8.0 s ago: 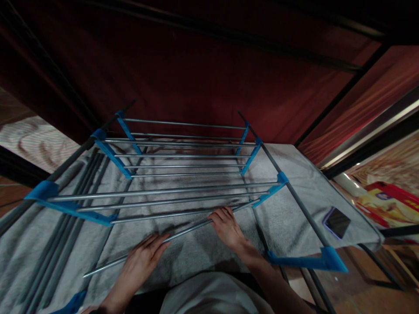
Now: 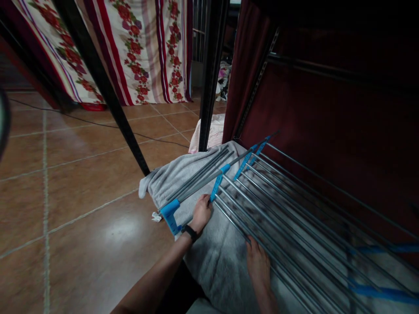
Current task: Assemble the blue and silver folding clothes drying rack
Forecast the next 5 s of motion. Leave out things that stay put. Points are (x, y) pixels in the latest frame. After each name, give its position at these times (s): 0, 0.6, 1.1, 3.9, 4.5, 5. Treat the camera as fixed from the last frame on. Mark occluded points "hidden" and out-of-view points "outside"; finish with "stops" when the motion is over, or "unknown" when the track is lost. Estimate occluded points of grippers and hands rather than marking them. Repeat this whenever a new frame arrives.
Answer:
silver metal rod: (254, 243) (255, 247) hidden (264, 259) (264, 260) (266, 262)
blue and silver drying rack: (278, 209) (279, 211) (279, 213) (285, 225) stops

